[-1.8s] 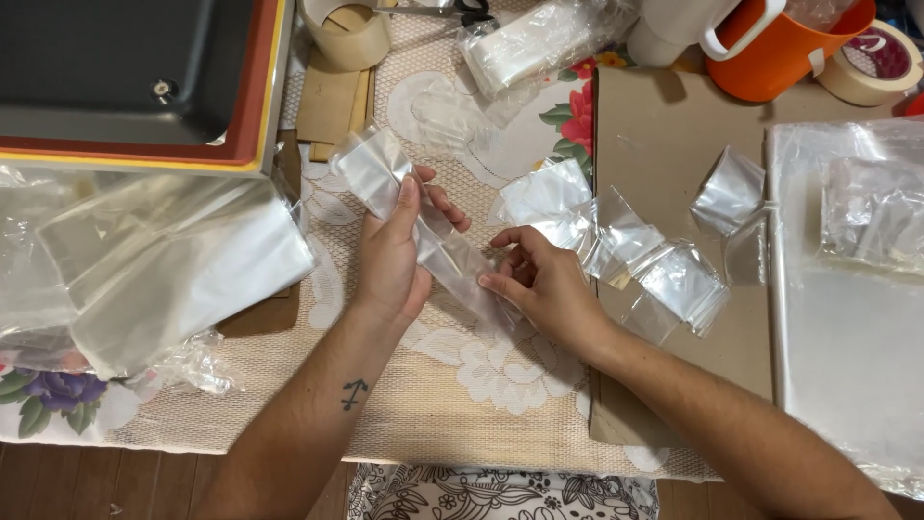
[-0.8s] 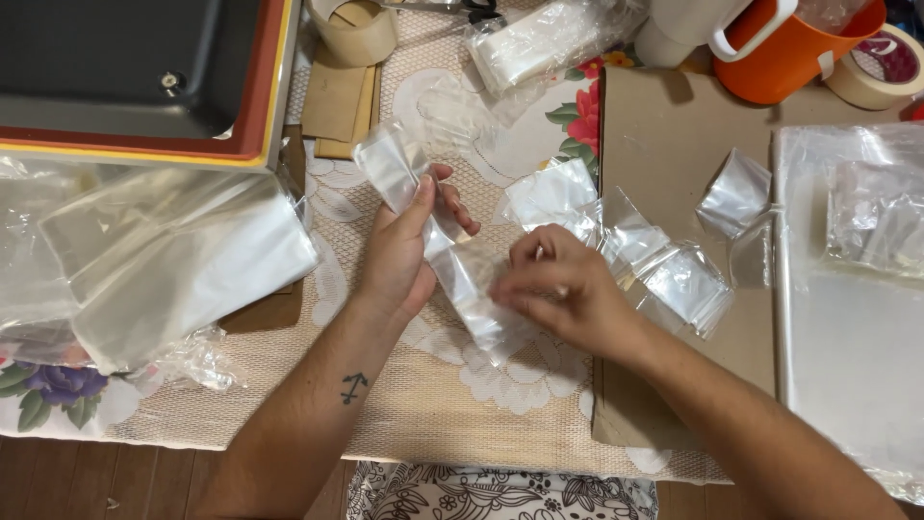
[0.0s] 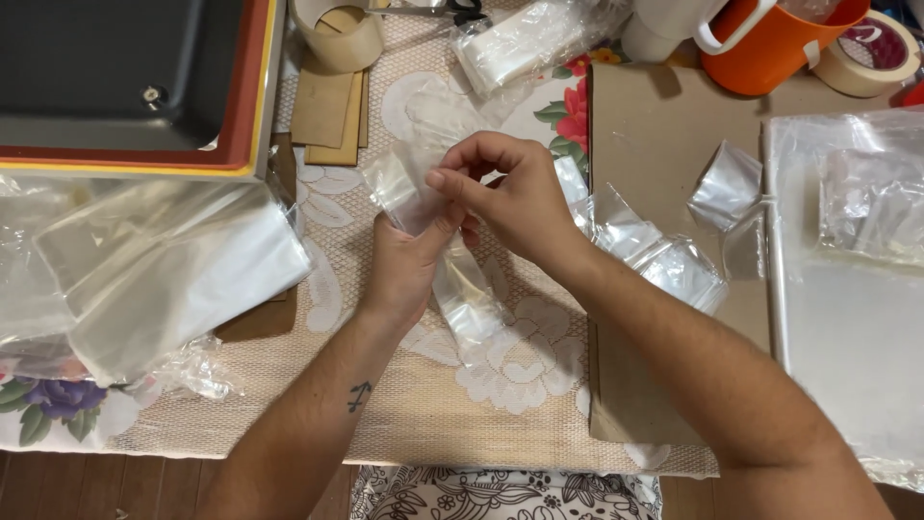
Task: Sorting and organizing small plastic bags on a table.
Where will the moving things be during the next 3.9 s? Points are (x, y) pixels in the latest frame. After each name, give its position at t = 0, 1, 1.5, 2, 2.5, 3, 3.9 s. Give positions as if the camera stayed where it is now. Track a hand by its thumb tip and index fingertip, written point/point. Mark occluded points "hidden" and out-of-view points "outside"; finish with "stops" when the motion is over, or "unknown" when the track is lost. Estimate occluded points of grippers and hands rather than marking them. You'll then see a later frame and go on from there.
long bundle of clear plastic bags: (437, 248) (438, 244) (432, 244) (419, 232) (418, 228) (426, 236) (427, 238)
left hand: (470, 196)/(472, 185) (459, 193)/(460, 185) (403, 178)/(429, 177) (392, 172)/(419, 169) (391, 176)/(420, 174) (408, 178)/(425, 170) (421, 180)/(428, 178)
right hand: (425, 187)/(437, 176) (420, 179)/(429, 167) (491, 247)/(486, 238) (482, 349)/(469, 270) (452, 312)/(464, 263) (483, 294)/(479, 285) (724, 193)/(733, 166)

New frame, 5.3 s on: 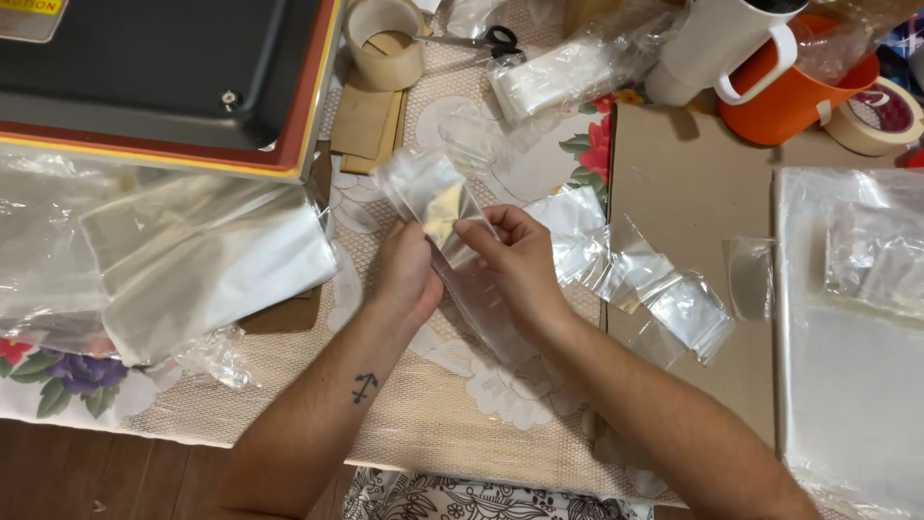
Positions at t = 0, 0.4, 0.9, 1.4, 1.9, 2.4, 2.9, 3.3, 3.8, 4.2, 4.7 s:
long bundle of clear plastic bags: (459, 263) (471, 272) (481, 272) (490, 277) (551, 283) (525, 269) (531, 276) (532, 269) (530, 279) (531, 273) (525, 280)
small stack of shiny plastic bags: (433, 202) (456, 208) (460, 208) hidden hidden hidden hidden hidden hidden hidden hidden
left hand: (436, 206)/(446, 196) (452, 216)/(470, 211) (466, 204)/(495, 201) (477, 209)/(505, 210) (594, 246)/(589, 230) (537, 215)/(546, 213) (565, 238)/(565, 230) (527, 196)/(556, 212) (570, 247)/(562, 232) (548, 214)/(552, 225) (554, 240)/(552, 233)
right hand: (456, 225)/(464, 224) (471, 221)/(466, 232) (467, 218)/(467, 221) (520, 230)/(545, 218) (588, 230)/(598, 216) (577, 307)/(578, 299) (564, 252)/(574, 220) (570, 280)/(571, 279) (577, 234)/(584, 215) (578, 241)/(576, 243) (603, 218)/(585, 247)

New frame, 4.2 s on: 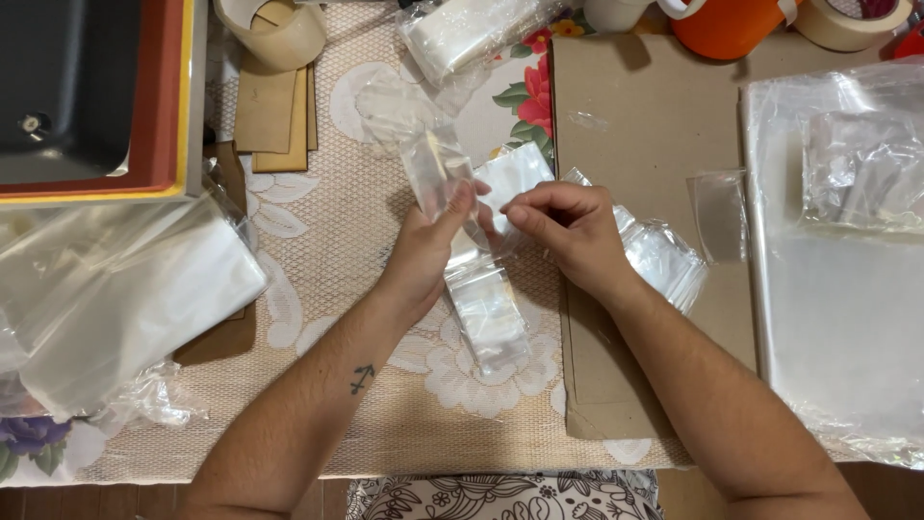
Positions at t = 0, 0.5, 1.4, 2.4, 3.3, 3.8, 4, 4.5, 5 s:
long bundle of clear plastic bags: (465, 248) (464, 255) (466, 256) (468, 257) (463, 254) (470, 258) (464, 248) (463, 254) (444, 236)
left hand: (468, 182)/(483, 191) (486, 208)/(488, 198) (492, 209)/(492, 200) (507, 222)/(496, 203) (460, 177)/(488, 196) (511, 228)/(501, 209) (468, 186)/(484, 194) (501, 216)/(492, 203) (431, 167)/(455, 175)
right hand: (504, 207)/(504, 209) (531, 175)/(520, 211) (511, 190)/(514, 185) (487, 201)/(492, 198) (508, 261)/(514, 251) (482, 209)/(489, 205) (498, 213)/(502, 214) (479, 214)/(489, 185) (507, 320)/(506, 309)

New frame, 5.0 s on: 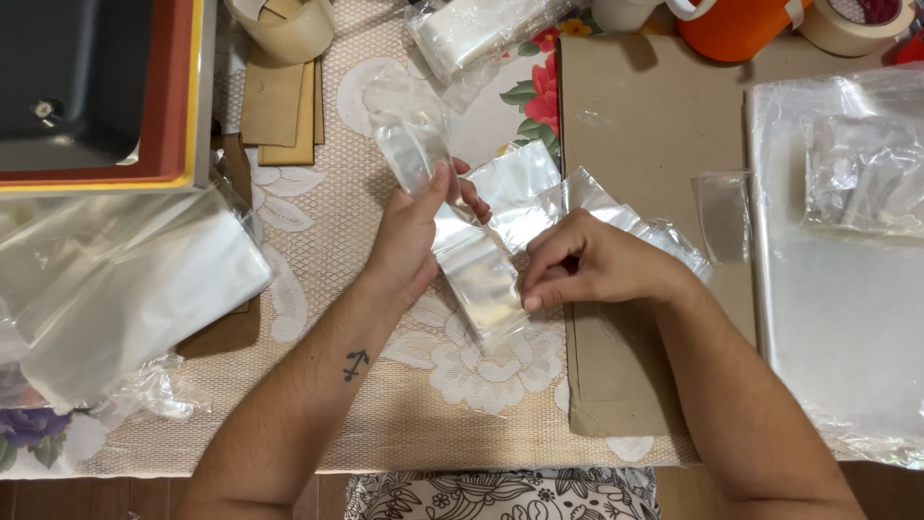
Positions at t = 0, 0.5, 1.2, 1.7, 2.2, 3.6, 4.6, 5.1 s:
long bundle of clear plastic bags: (453, 231) (453, 231) (471, 245) (445, 226) (468, 241) (444, 221) (430, 214) (429, 213)
left hand: (440, 163)/(464, 171) (440, 163)/(464, 169) (510, 209)/(496, 195) (431, 156)/(452, 162) (508, 206)/(489, 188) (426, 153)/(449, 157) (410, 149)/(437, 152) (405, 145)/(434, 149)
right hand: (516, 315)/(515, 304) (483, 264)/(472, 251) (492, 201)/(494, 186) (499, 296)/(497, 291) (495, 193)/(493, 194) (505, 271)/(501, 264) (459, 272)/(444, 233) (471, 263)/(475, 252)

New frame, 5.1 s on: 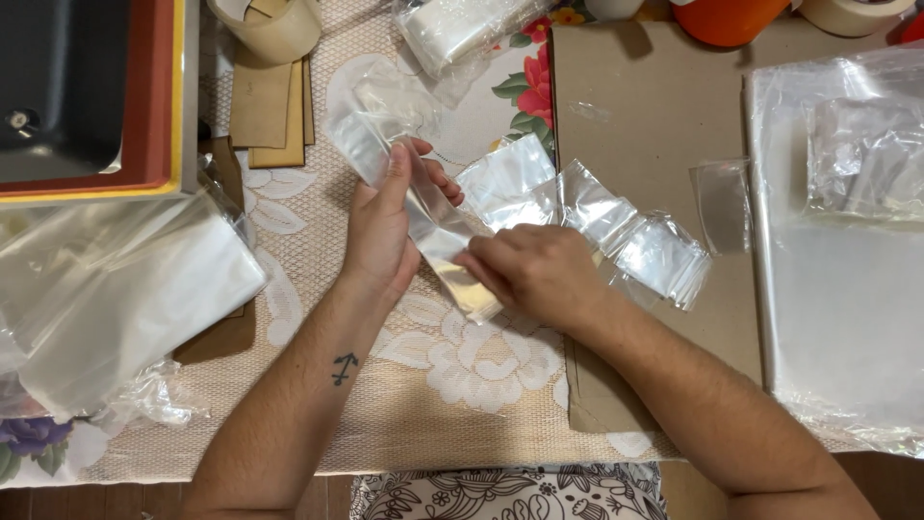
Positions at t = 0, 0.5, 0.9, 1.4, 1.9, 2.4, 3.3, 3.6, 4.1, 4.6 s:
small shiny plastic bag: hidden (520, 162) (522, 142) (488, 152) (546, 107) (578, 118) stops
left hand: (392, 145)/(423, 148) (414, 149)/(429, 154) (421, 154)/(429, 157) (417, 153)/(440, 151) (444, 171)/(437, 165) (479, 185)/(466, 175) (447, 168)/(456, 170) (422, 154)/(422, 156) (410, 147)/(443, 160) (433, 161)/(430, 154)
right hand: (465, 263)/(469, 252) (527, 187)/(522, 138) (536, 137)/(535, 122) (516, 147)/(512, 138) (579, 118)/(573, 105) (473, 185)/(485, 107) (516, 160)/(516, 155) (539, 206)/(528, 197) (485, 191)/(480, 204) (459, 241)/(466, 251)

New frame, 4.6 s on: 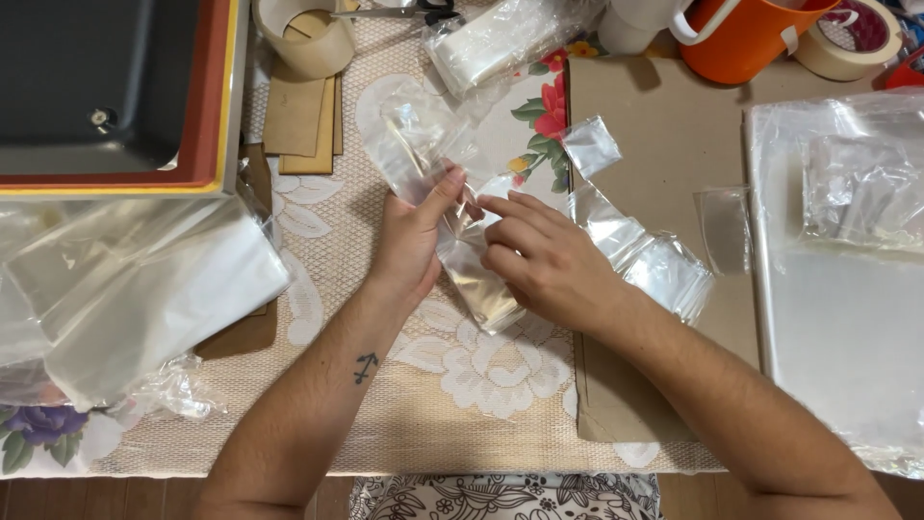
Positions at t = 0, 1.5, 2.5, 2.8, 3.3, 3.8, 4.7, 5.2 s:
long bundle of clear plastic bags: (445, 227) (461, 237) (426, 220) (419, 214) (420, 210) (436, 221) stops
single small transparent bag: (723, 231) (723, 231) (723, 231) (723, 231) (723, 231) (743, 173) (503, 192) (504, 221)
left hand: (462, 175)/(457, 168) (460, 171)/(489, 167) (385, 146)/(434, 148) (376, 145)/(423, 150) (387, 139)/(422, 155) (420, 147)/(439, 162) (471, 171)/(465, 165) (466, 175)/(464, 180)
right hand: (483, 250)/(489, 260) (457, 168)/(457, 166) (463, 258)/(488, 209) (470, 269)/(490, 214) (719, 211)/(698, 171) (730, 159)/(724, 151) (516, 151)/(516, 155) (488, 206)/(507, 158)

